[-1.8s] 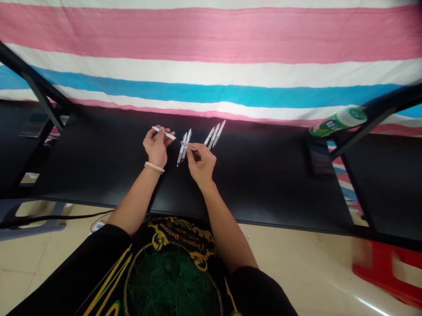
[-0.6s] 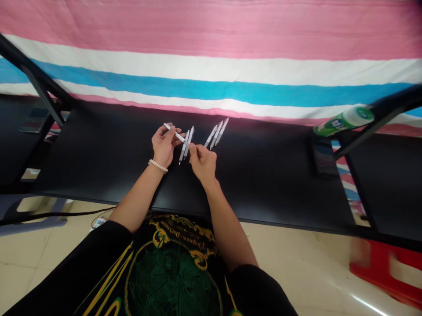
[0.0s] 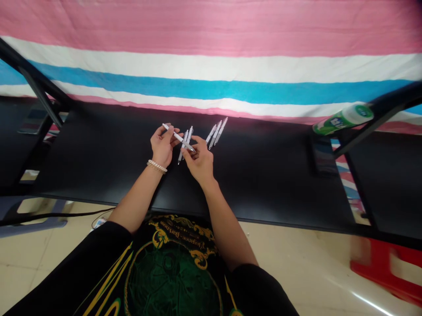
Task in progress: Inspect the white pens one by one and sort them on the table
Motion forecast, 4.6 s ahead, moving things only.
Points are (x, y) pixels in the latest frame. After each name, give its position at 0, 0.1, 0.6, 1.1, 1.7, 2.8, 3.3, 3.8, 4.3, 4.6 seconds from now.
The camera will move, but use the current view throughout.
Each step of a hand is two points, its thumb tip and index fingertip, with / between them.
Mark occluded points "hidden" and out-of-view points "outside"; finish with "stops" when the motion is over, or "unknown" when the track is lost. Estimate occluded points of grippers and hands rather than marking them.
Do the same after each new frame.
white pen with gray grip: (179, 138) (179, 138) (180, 138) (181, 137) (169, 145) (170, 145) (175, 145) (189, 142) (194, 142) (195, 141)
left hand: (174, 125)/(171, 124) (174, 125)/(171, 125) (175, 125)/(171, 125) (174, 124)/(172, 123) (153, 123)/(162, 138) (160, 120)/(168, 135) (165, 122)/(176, 126) (175, 131)/(177, 132) stops
right hand: (186, 147)/(187, 143) (186, 147)/(186, 144) (187, 147)/(187, 143) (190, 145)/(187, 150) (184, 149)/(184, 150) (177, 156)/(178, 151) (178, 157)/(178, 152) (188, 153)/(187, 153) stops

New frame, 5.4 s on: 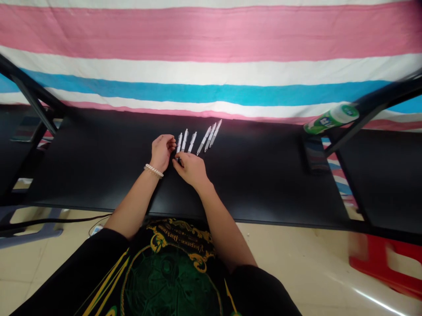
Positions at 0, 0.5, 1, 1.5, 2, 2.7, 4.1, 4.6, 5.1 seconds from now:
white pen with gray grip: (204, 140) (204, 140) (197, 142) (190, 143) hidden hidden hidden hidden hidden
white pen with gray grip: (210, 137) (210, 137) (201, 143) (193, 148) hidden hidden hidden hidden hidden
white pen with gray grip: (216, 133) (216, 132) (204, 142) (197, 145) hidden hidden hidden hidden hidden
left hand: (172, 136)/(173, 138) (175, 144)/(181, 136) (175, 148)/(186, 141) (181, 146)/(186, 137) (195, 157)/(194, 138) (201, 173)/(195, 145) (203, 171)/(203, 151) (201, 172)/(199, 155) (185, 176)/(185, 160)
right hand: (175, 160)/(176, 159) (216, 139)/(213, 132) (210, 137)/(202, 126) (204, 135)/(196, 125) (190, 132)/(188, 127) (183, 136)/(181, 129) (184, 131)/(178, 131) (184, 137)/(176, 135) (173, 140)/(166, 136)

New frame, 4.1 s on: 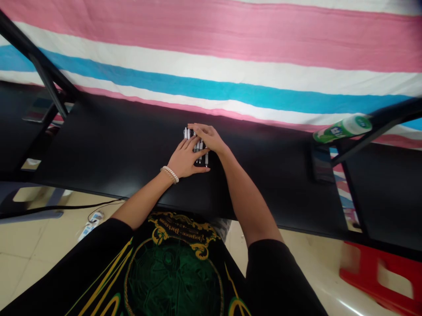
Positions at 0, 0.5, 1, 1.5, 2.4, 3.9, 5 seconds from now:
white pen with gray grip: hidden hidden hidden (191, 150) (197, 151) (185, 131) (181, 128)
left hand: (208, 169)/(210, 149) (207, 169)/(206, 153) (190, 171)/(191, 156) (188, 164)/(186, 145) (165, 119)/(161, 125) (175, 119)/(177, 119) (168, 116)/(169, 118)
right hand: (194, 126)/(187, 126) (192, 133)/(184, 131) (182, 135)/(175, 130) (196, 153)/(197, 144) (193, 163)/(191, 164) (195, 141)/(192, 136) (200, 140)/(199, 134)

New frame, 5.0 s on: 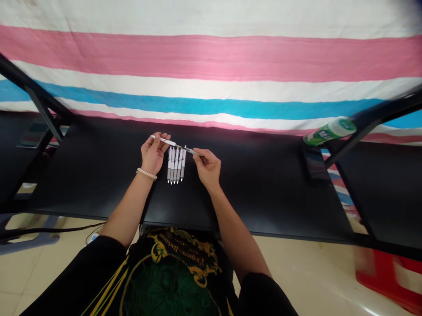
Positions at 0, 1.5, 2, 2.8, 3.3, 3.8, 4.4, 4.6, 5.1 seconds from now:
white pen with gray grip: (169, 165) (169, 165) (169, 165) (169, 165) (169, 165) (169, 166) (169, 166) (167, 171) (167, 176)
white pen with gray grip: (174, 144) (179, 148) (179, 150) (157, 158) (159, 159) (172, 158) (222, 150) stops
left hand: (161, 134)/(162, 135) (168, 138)/(169, 138) (168, 138)/(170, 138) (141, 136)/(148, 143) (142, 135)/(151, 143) (154, 134)/(172, 142) (172, 149)/(174, 144) (175, 151)/(177, 149) (175, 150)/(174, 148)
right hand: (194, 154)/(192, 149) (190, 156)/(189, 154) (189, 158)/(186, 154) (190, 157)/(188, 161) (188, 158)/(187, 162) (174, 174)/(168, 173) (201, 153)/(205, 149) (196, 155)/(198, 153) (189, 160)/(189, 159)

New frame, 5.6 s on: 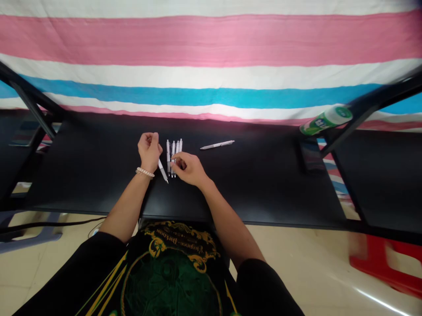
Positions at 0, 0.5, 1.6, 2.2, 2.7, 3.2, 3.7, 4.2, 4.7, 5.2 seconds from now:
white pen with gray grip: (160, 166) (171, 148) (172, 143) (172, 143) (172, 143) (171, 143) (169, 142) (173, 144) stops
left hand: (157, 131)/(154, 138) (157, 130)/(162, 135) (160, 132)/(162, 134) (161, 132)/(163, 135) (161, 132)/(162, 135) (161, 132)/(162, 135) (155, 130)/(157, 134) (162, 132)/(163, 136) stops
right hand: (173, 163)/(172, 161) (176, 153)/(172, 152) (182, 147)/(177, 144) (182, 149)/(178, 144) (181, 149)/(180, 146) (184, 146)/(181, 146) (188, 146)/(186, 144) (185, 148)/(183, 147) (184, 149)/(182, 149) (183, 149)/(183, 146)

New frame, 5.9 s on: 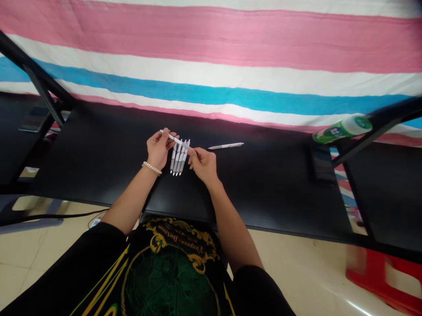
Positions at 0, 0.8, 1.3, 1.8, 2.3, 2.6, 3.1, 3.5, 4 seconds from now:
white pen with gray grip: (179, 142) (170, 145) (161, 147) (162, 148) (184, 147) (206, 146) stops
left hand: (168, 127)/(170, 132) (160, 123)/(165, 127) (144, 123)/(153, 134) (143, 124)/(156, 132) (167, 124)/(187, 130) (176, 134)/(176, 130) (174, 136)/(173, 135) (176, 137)/(176, 136) (177, 138)/(176, 136)
right hand: (188, 149)/(187, 150) (186, 152)/(183, 153) (189, 148)/(189, 156) (188, 149)/(188, 156) (184, 159)/(180, 157) (201, 152)/(199, 150) (183, 163)/(180, 160) (184, 162)/(184, 162) (188, 163)/(185, 161)

